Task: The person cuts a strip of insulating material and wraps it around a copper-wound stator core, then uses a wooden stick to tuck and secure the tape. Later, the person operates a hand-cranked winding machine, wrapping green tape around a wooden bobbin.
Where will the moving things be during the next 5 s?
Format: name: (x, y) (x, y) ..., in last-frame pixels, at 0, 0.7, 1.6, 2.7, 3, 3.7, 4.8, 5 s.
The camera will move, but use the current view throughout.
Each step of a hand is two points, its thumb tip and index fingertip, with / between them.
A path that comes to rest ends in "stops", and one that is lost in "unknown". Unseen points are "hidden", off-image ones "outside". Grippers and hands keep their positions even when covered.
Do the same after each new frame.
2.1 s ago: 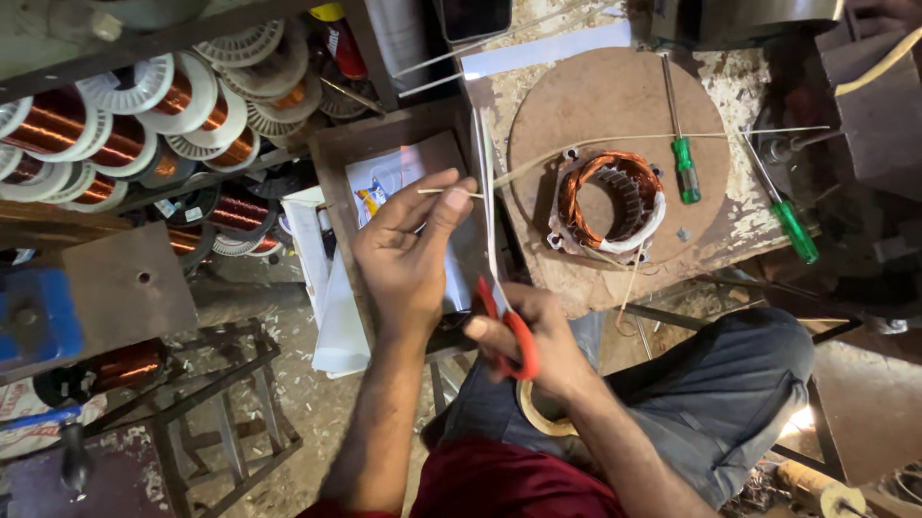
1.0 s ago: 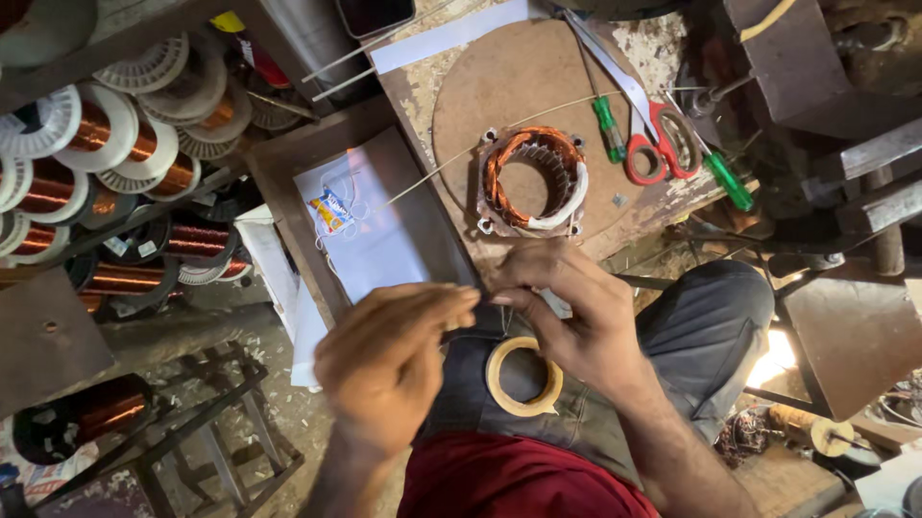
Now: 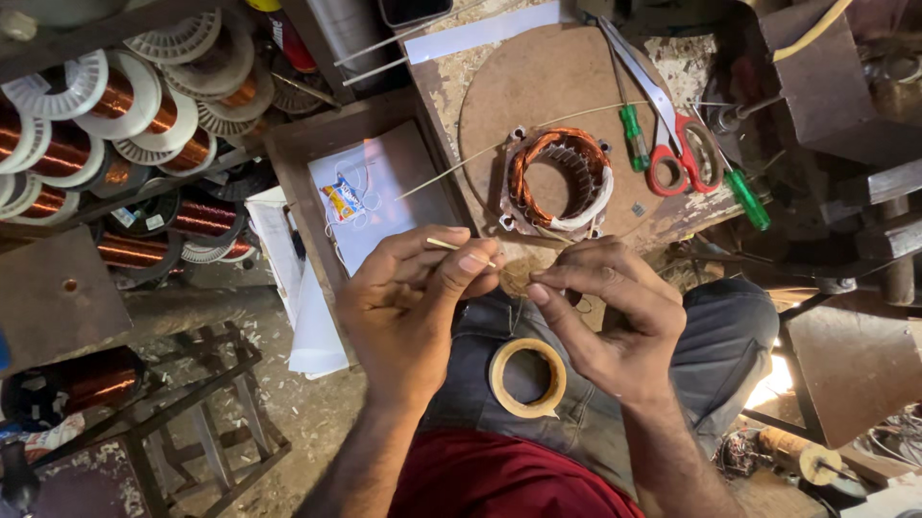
copper-wound stator with white tape: (558, 181) (558, 181) (558, 181) (558, 181) (558, 181) (558, 181) outside outside
short piece of cream insulating sleeve: (460, 252) (551, 235) hidden (541, 229) (538, 230) (543, 221) hidden hidden
left hand: (469, 254)/(460, 235) (529, 268)/(560, 237) (508, 245)/(538, 195) (538, 286)/(560, 258) (529, 285)/(555, 260) (532, 283)/(539, 264) outside outside
right hand: (537, 290)/(547, 273) (616, 307)/(623, 314) (631, 213)/(638, 197) (562, 286)/(571, 270) (565, 290)/(576, 275) (642, 256)/(640, 208) outside outside

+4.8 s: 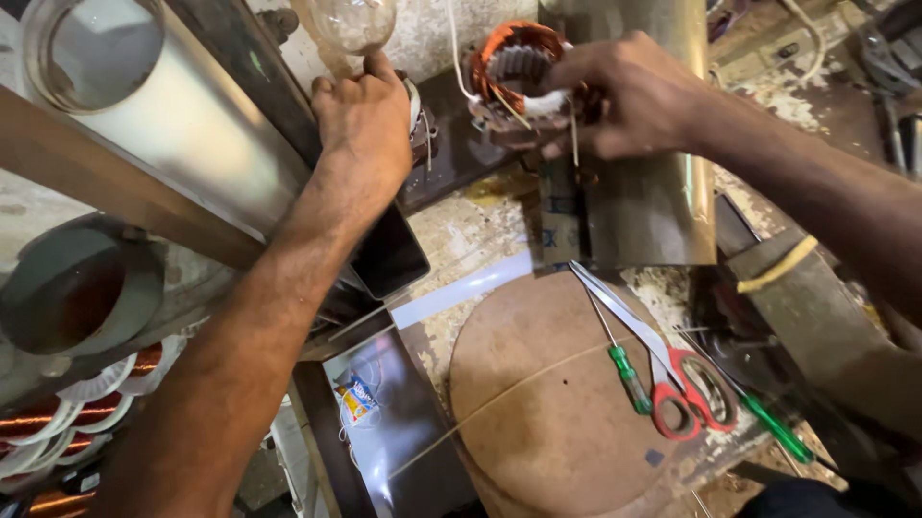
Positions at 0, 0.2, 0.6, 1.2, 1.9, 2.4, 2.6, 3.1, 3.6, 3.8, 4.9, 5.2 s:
copper-wound stator with white tape: (521, 79) (485, 62) (459, 76) (475, 85) stops
roll of masking tape: hidden hidden hidden outside outside (585, 334) stops
left hand: (387, 136)/(364, 48) (385, 141)/(358, 55) (389, 134)/(369, 45) outside outside outside outside (567, 476)/(569, 474) (619, 467)/(609, 460) (611, 489)/(600, 485) outside outside
right hand: (555, 156)/(552, 91) (523, 127)/(513, 64) (505, 123)/(475, 79) unknown

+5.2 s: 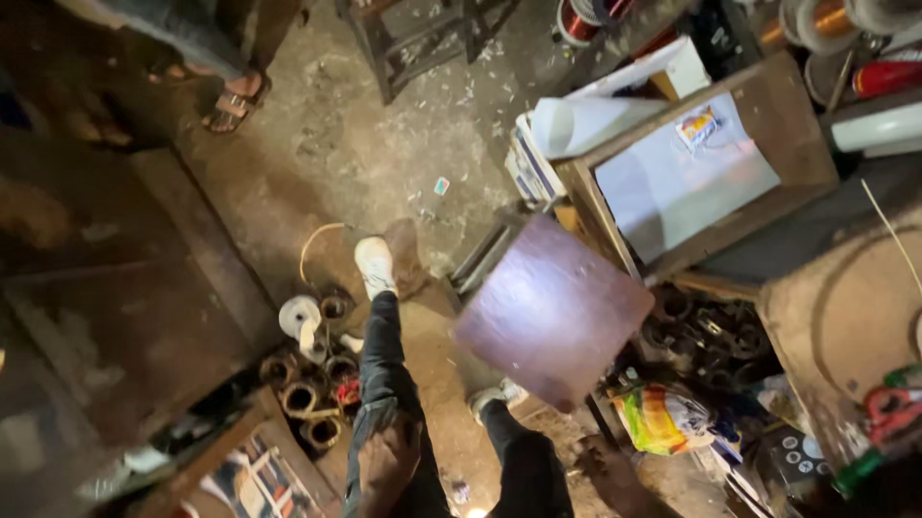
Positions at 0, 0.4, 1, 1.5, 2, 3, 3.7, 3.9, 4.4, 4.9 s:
wooden winding arm with two bobbins: hidden hidden (847, 7) (867, 19) (844, 18) (838, 1) (841, 24) (850, 24) (854, 21) (859, 6)
left hand: (419, 420)/(407, 418) (347, 327)/(336, 324) (352, 251)/(346, 251) (374, 140)/(367, 144) (411, 39)/(404, 41) outside outside outside outside outside
right hand: (571, 443)/(567, 431) (476, 395)/(479, 396) (571, 289)/(563, 282) (753, 3)/outside (775, 10)/(866, 11) outside/(799, 48) (825, 66)/(805, 71) (827, 66)/(815, 69) (821, 66)/(810, 71) (874, 47)/(857, 62)

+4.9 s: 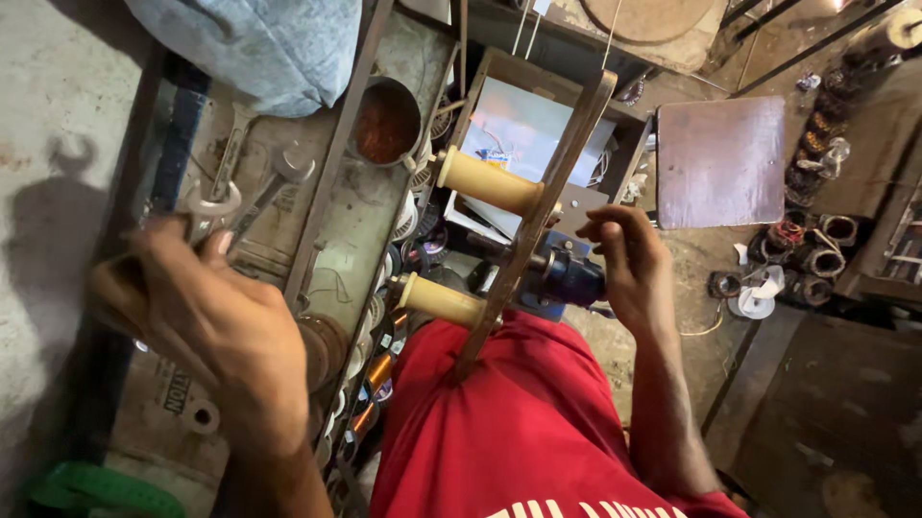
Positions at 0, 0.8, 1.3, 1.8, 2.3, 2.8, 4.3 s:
shiny silver open-ended wrench: (194, 237) (686, 232) (605, 170) (605, 182) (575, 246) (591, 196) (626, 141)
left hand: (213, 244)/(202, 234) (415, 179)/(427, 147) (425, 160)/(457, 143) (462, 133)/(473, 135) (471, 98)/(479, 123) stops
right hand: (604, 222)/(591, 213) (724, 218)/(741, 188) (635, 117)/(636, 104) (620, 157)/(629, 137) (575, 241)/(571, 251) (593, 149)/(587, 149) (653, 107)/(667, 85)

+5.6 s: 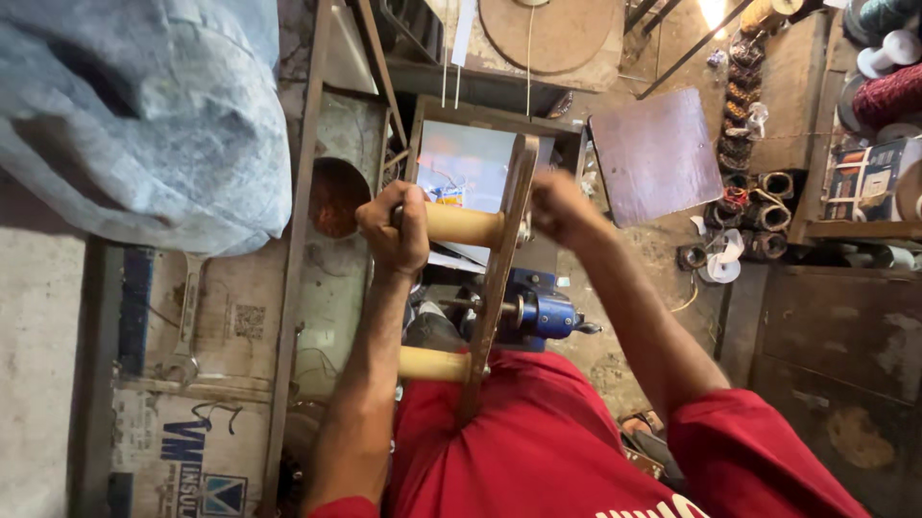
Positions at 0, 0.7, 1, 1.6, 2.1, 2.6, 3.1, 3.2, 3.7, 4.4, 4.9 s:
shiny silver open-ended wrench: (536, 213) (554, 174) (545, 164) (606, 206) (486, 330) outside hidden hidden hidden hidden (188, 501)
wooden winding arm with two bobbins: (497, 276) (496, 269) (496, 266) (496, 275) (505, 298) (489, 322) (479, 306) (480, 272) (485, 252) (488, 289) (488, 289)
left hand: (412, 183)/(421, 193) (414, 179)/(425, 189) (412, 180)/(422, 189) (412, 183)/(413, 180) (502, 360)/(498, 351) outside/(237, 514) (228, 429)/(203, 452) (234, 426)/(200, 451) (461, 456)/(443, 468) outside outside
right hand: (532, 168)/(525, 178) (570, 135)/(576, 100) (544, 115)/(542, 108) (647, 167)/(642, 139) (537, 387)/(525, 357) (571, 301)/(574, 291) (574, 275)/(571, 276) (570, 275)/(566, 276) (548, 274)/(549, 281) (544, 291)/(540, 294) (564, 360)/(575, 321)

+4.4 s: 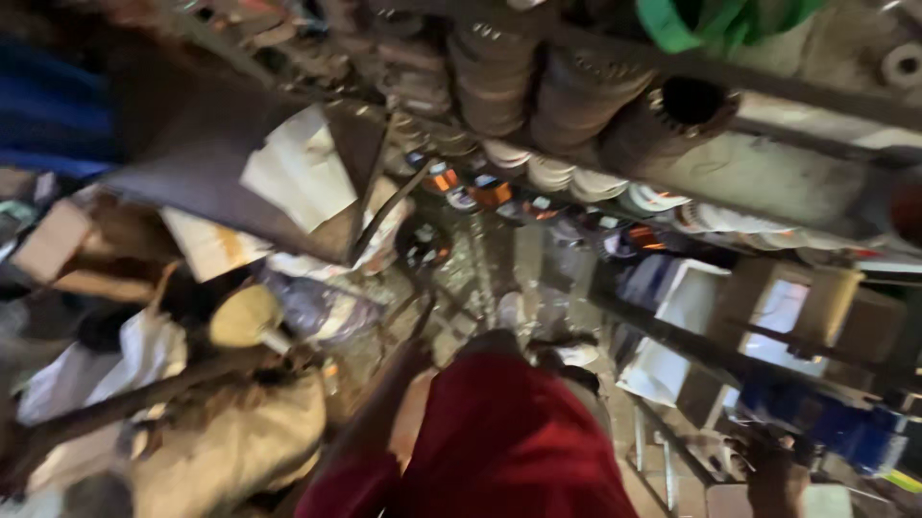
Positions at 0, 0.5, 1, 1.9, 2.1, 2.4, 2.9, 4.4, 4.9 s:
green measuring tape: (720, 22) (720, 22) outside (458, 313) (507, 272) (766, 285) (762, 308) (770, 287) (816, 298)
left hand: (457, 336)/(457, 327) (543, 253)/(546, 236) (720, 11)/outside (462, 316)/(452, 310) (556, 293)/(542, 277) outside outside outside outside
right hand: (787, 411)/(762, 401) (671, 412)/(705, 430) (658, 411)/(658, 408) (667, 383)/(686, 353) (700, 365)/(731, 323) (696, 314)/(683, 294) (786, 253)/(794, 230) (721, 241)/(724, 244) outside

